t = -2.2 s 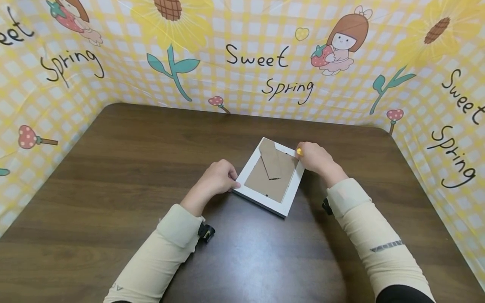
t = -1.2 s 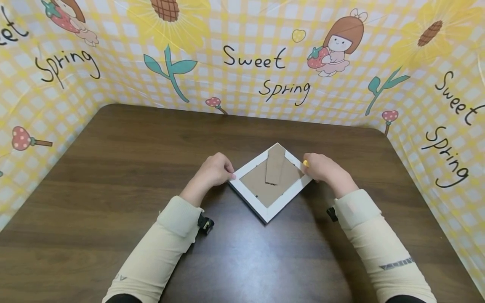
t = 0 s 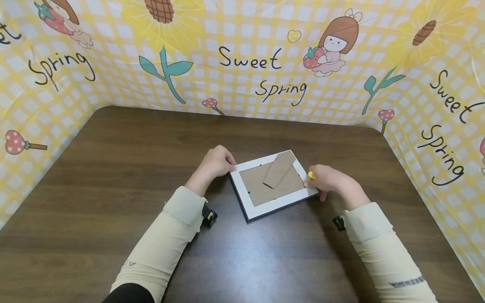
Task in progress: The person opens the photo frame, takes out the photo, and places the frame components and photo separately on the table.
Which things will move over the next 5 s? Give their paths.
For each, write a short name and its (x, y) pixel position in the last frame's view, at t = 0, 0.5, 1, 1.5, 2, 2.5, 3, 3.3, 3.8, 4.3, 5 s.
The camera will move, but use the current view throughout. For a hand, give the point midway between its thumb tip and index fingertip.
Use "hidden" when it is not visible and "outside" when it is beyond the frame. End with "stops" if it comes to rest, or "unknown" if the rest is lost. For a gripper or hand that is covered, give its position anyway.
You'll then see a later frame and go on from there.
brown cardboard backing with stand: (273, 181) (274, 181) (273, 182) (273, 181) (273, 180) (273, 179) (260, 180) stops
yellow-handled screwdriver: (311, 175) (316, 177) (306, 147) (296, 153) (299, 154) (304, 158) (320, 141) (307, 146) (279, 166) (275, 170) (272, 173)
left hand: (228, 167) (226, 164) (225, 176) (231, 190) (229, 184) (228, 177) (225, 167) (223, 166) (225, 171) (228, 173) (228, 177)
right hand: (298, 183) (301, 185) (291, 144) (281, 154) (285, 157) (289, 163) (296, 136) (302, 130) (291, 151) (281, 157) (280, 161)

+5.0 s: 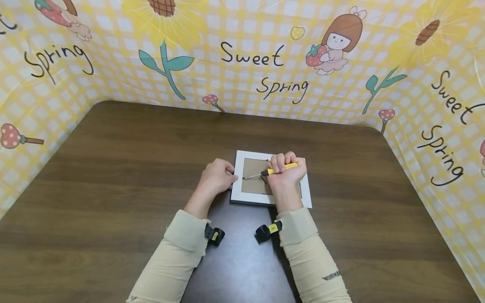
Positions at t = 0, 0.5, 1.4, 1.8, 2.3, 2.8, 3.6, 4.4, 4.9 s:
yellow-handled screwdriver: (273, 171) (271, 172) (253, 159) (240, 153) (265, 164) (297, 147) (349, 144) (362, 157) hidden
right hand: (281, 159) (280, 162) (249, 151) (235, 148) (270, 150) (306, 134) (342, 128) (348, 148) unknown

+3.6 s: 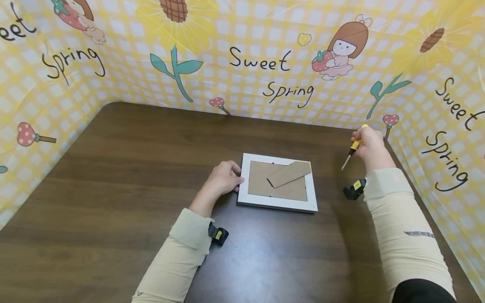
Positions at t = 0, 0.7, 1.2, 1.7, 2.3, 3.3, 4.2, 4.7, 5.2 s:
yellow-handled screwdriver: (354, 147) (367, 161) hidden hidden (371, 167) stops
left hand: (234, 176) (234, 176) (234, 176) (230, 177) (232, 189) (232, 185) (231, 175) (231, 169) (231, 166)
right hand: (347, 132) (353, 152) unknown

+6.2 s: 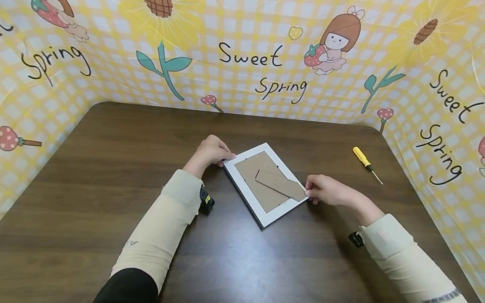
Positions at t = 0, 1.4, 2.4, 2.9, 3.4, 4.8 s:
left hand: (225, 157) (231, 192) (229, 183) (228, 180) stops
right hand: (297, 193) (266, 153) (266, 159) (267, 161) (272, 165) (257, 178)

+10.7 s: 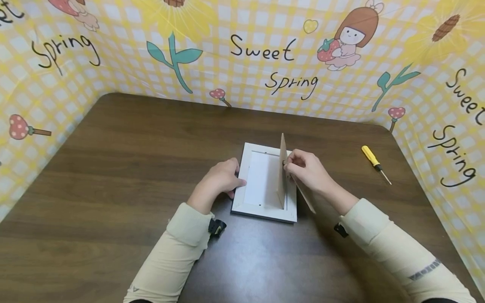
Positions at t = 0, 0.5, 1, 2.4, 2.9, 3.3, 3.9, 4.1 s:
brown cardboard backing with stand: (283, 173) (294, 172) (318, 161) (344, 174) stops
left hand: (234, 179) (235, 179) (235, 179) (229, 176) (231, 179) (230, 178) (226, 172) (227, 170)
right hand: (278, 166) (294, 167) (316, 156) (329, 170) (315, 157) (284, 160) (272, 170) (273, 169)

